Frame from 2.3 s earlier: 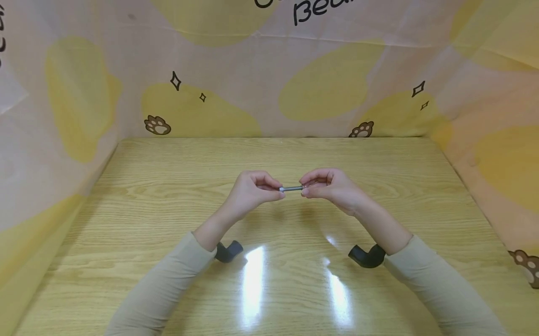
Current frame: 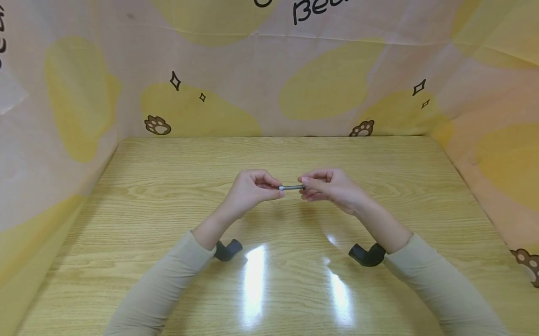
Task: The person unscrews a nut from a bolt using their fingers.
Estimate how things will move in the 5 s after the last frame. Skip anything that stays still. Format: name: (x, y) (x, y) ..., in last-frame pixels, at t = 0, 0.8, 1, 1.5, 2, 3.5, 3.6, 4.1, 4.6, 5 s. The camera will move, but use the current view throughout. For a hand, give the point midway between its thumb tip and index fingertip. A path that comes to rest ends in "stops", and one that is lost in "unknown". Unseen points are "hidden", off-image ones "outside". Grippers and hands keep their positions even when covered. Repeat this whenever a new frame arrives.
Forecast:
silver metal bolt: (290, 188) (289, 187) (289, 187) (288, 187) (286, 188) (277, 193) stops
small metal nut: (303, 188) (304, 187) (304, 187) (308, 187) (310, 187) (316, 188) (316, 189) (312, 192) (308, 194) (307, 195)
right hand: (298, 183) (299, 188) (299, 187) (303, 188) (306, 188) (312, 191) (312, 191) (307, 193) (304, 195) (303, 197)

